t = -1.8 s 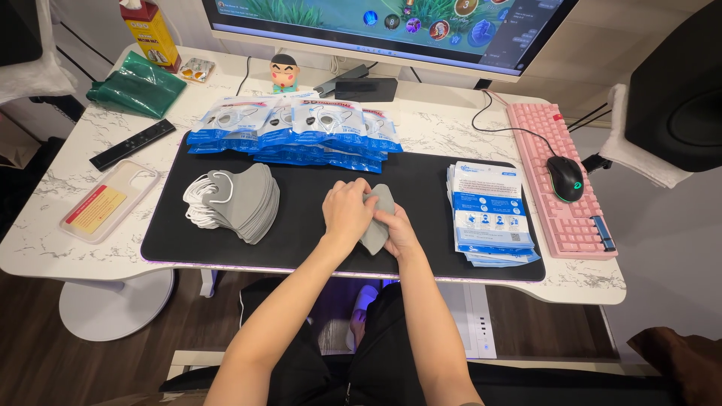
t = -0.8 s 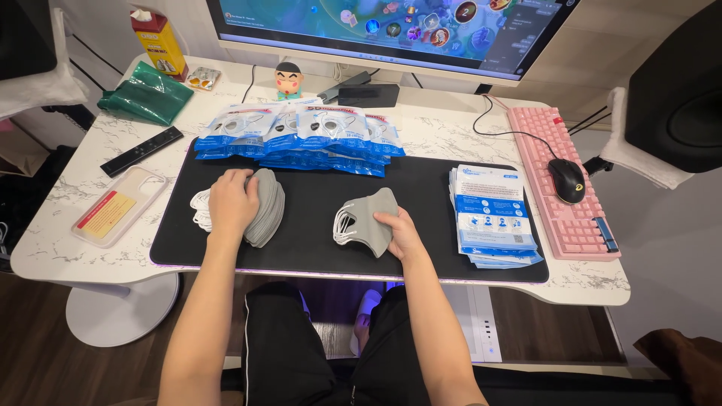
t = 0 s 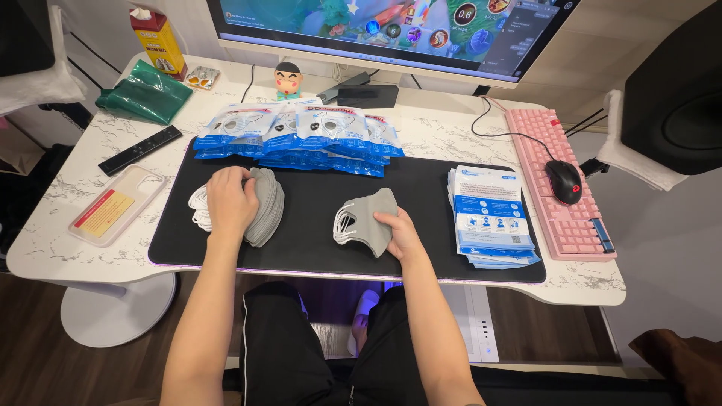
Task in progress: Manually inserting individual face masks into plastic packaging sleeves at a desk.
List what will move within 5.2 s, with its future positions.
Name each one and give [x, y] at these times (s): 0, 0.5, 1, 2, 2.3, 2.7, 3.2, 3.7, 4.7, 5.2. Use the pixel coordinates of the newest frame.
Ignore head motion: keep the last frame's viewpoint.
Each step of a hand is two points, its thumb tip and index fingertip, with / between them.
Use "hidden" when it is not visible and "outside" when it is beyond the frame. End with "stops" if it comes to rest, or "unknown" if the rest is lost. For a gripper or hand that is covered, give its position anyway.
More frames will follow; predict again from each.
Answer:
grey face mask: [262, 198] [297, 202] [377, 222] hidden hidden hidden hidden hidden hidden hidden
grey face mask: hidden hidden [244, 200] [244, 200] [244, 200] [265, 201] [267, 199] [261, 193] [379, 222] hidden
left hand: [250, 180]/[249, 178] [292, 179]/[298, 171] [373, 203]/[375, 191] [371, 205]/[372, 194] [304, 175]/[306, 171] [262, 179]/[258, 171] [265, 179]/[256, 173] [252, 169]/[249, 167] [373, 196]/[372, 196] [376, 197]/[372, 197]
right hand: [373, 214]/[373, 203] [372, 215]/[373, 203] [382, 198]/[375, 199] [372, 215]/[371, 204] [369, 214]/[370, 202] [372, 213]/[373, 203] [374, 215]/[373, 200] [373, 215]/[371, 199] [378, 212]/[374, 205] [373, 211]/[371, 202]

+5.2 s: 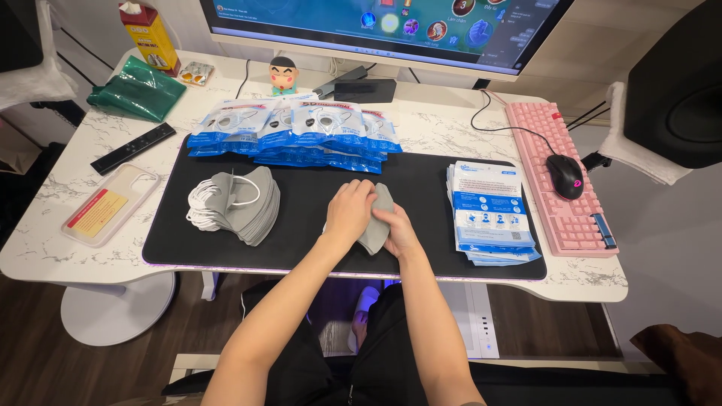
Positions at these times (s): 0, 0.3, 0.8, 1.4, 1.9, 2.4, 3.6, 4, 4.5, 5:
grey face mask: [241, 198] [241, 198] [241, 198] [241, 198] [241, 196] [237, 201] [370, 221] hidden hidden hidden
left hand: [373, 195]/[370, 194] [375, 198]/[371, 194] [269, 170]/[271, 164] [255, 175]/[249, 173] [248, 176]/[247, 173] [249, 178]/[247, 175] [368, 203]/[368, 194] [368, 204]/[366, 194] [273, 174]/[271, 165] [255, 179]/[247, 173]
right hand: [371, 209]/[369, 200] [369, 210]/[368, 201] [368, 209]/[368, 200] [368, 208]/[369, 200] [368, 208]/[369, 199] [366, 209]/[367, 199] [383, 196]/[372, 196] [368, 210]/[367, 200] stops

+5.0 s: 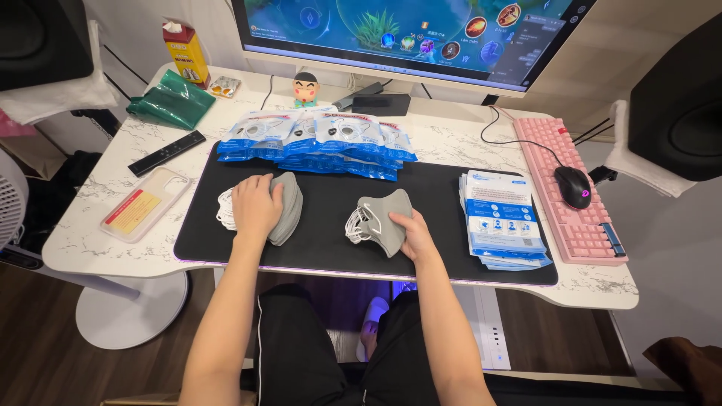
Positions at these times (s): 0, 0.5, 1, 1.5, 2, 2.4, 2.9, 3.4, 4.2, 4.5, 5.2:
bunch of grey face masks: [382, 221] [383, 223] [383, 222] [382, 223] [386, 235] [393, 227] [391, 223] [377, 222] [378, 236] [389, 247] [389, 251]
grey face mask: [284, 201] [283, 203] [286, 203] [317, 192] [410, 216] [413, 212] hidden hidden hidden hidden hidden
blue and white plastic mask sleeve: [503, 212] [503, 212] [503, 212] [503, 212] [503, 212] [503, 212] [503, 212] [502, 211] [439, 208] [376, 203] [368, 209]
left hand: [280, 184]/[272, 178] [279, 182]/[274, 176] [273, 184]/[271, 181] [305, 178]/[306, 177] [391, 204]/[393, 198] [385, 202]/[384, 198] [381, 201]/[378, 195] [492, 246]/[492, 238] [392, 182]/[406, 187] [325, 181]/[343, 184] [418, 215]/[397, 195]
right hand: [388, 214]/[388, 204] [388, 214]/[388, 205] [388, 214]/[388, 205] [387, 214]/[389, 206] [387, 217]/[387, 211] [407, 193]/[389, 195] [382, 214]/[381, 205] [383, 212]/[383, 206] [382, 204]/[385, 202] [397, 199]/[385, 195] [389, 205]/[389, 199]

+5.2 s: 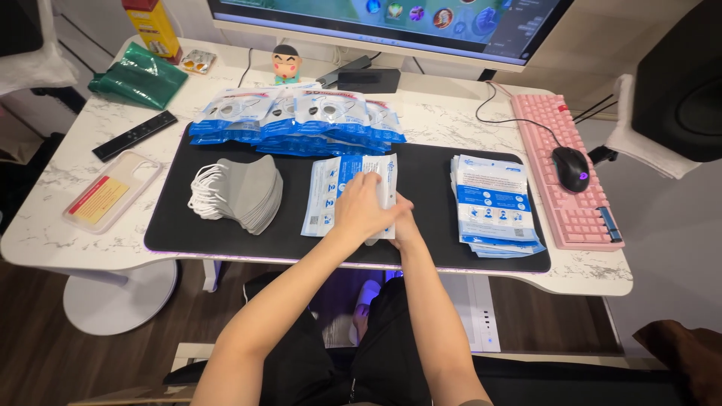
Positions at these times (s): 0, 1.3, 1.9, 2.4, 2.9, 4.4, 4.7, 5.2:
bunch of grey face masks: [371, 240] [364, 209] [374, 204] [379, 206] [373, 204] [391, 201] [400, 202] hidden
blue and white plastic mask sleeve: [347, 196] [256, 114] [310, 193] [327, 191] [327, 191] [351, 179] [355, 186] [358, 191]
left hand: [401, 203]/[380, 180] [250, 149]/[259, 139] [343, 205]/[342, 192] [356, 209]/[362, 204] [359, 210]/[365, 205] [371, 215]/[374, 203] [382, 221]/[382, 209] [383, 229]/[386, 221]
right hand: [371, 191]/[371, 185] [370, 198]/[371, 187] [380, 196]/[382, 186] [384, 201]/[384, 183] [365, 200]/[375, 184] [373, 190]/[377, 213] [376, 199]/[380, 211] [373, 200]/[378, 198]

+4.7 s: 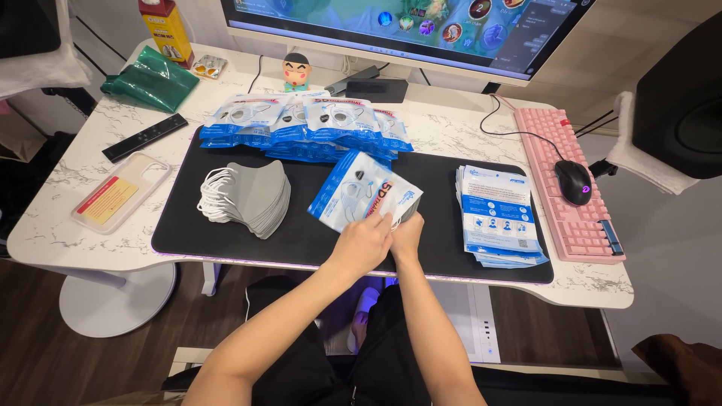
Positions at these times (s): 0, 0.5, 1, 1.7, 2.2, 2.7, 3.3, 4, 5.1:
blue and white plastic mask sleeve: [364, 194] [368, 198] [382, 202] [372, 228] [359, 227] [361, 228] [357, 230] [359, 234] [358, 236]
left hand: [390, 229]/[391, 218] [391, 237]/[394, 229] [388, 277]/[410, 226] [365, 197]/[365, 193] [347, 192]/[347, 198] stops
right hand: [384, 207]/[387, 219] [381, 208]/[386, 206] [405, 203]/[402, 188] [393, 206]/[390, 195] [376, 205]/[379, 198] [388, 195]/[385, 194] [388, 195]/[386, 200] [377, 200]/[379, 202] [374, 204]/[377, 203]

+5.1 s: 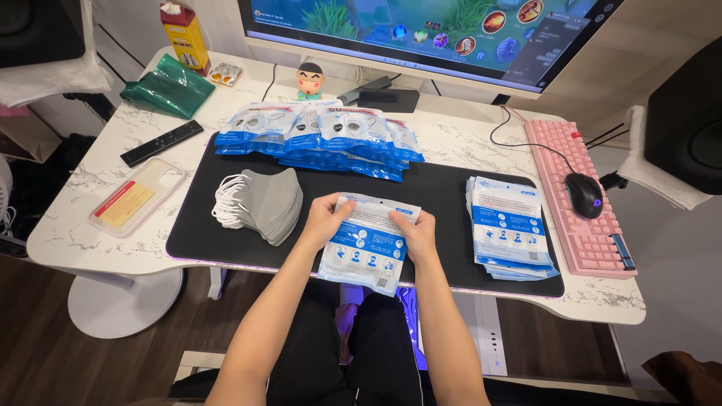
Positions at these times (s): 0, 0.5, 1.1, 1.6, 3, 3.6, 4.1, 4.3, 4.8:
blue and white plastic mask sleeve: [369, 242] [369, 243] [366, 245] [366, 246] [394, 201] [282, 73] [228, 119] [225, 125] [225, 125]
left hand: [359, 203]/[360, 200] [354, 204]/[358, 206] [358, 204]/[362, 207] [357, 204]/[361, 207] [373, 222]/[368, 198] [264, 107]/[266, 85] [223, 157]/[234, 111] [249, 141]/[261, 116] [287, 182]/[273, 173]
right hand: [385, 211]/[388, 210] [387, 219]/[394, 200] [382, 209]/[381, 206] [368, 206]/[368, 205] [401, 215]/[410, 200] [404, 213]/[405, 205] [403, 214]/[403, 205] [398, 215]/[399, 206] [388, 218]/[382, 206]

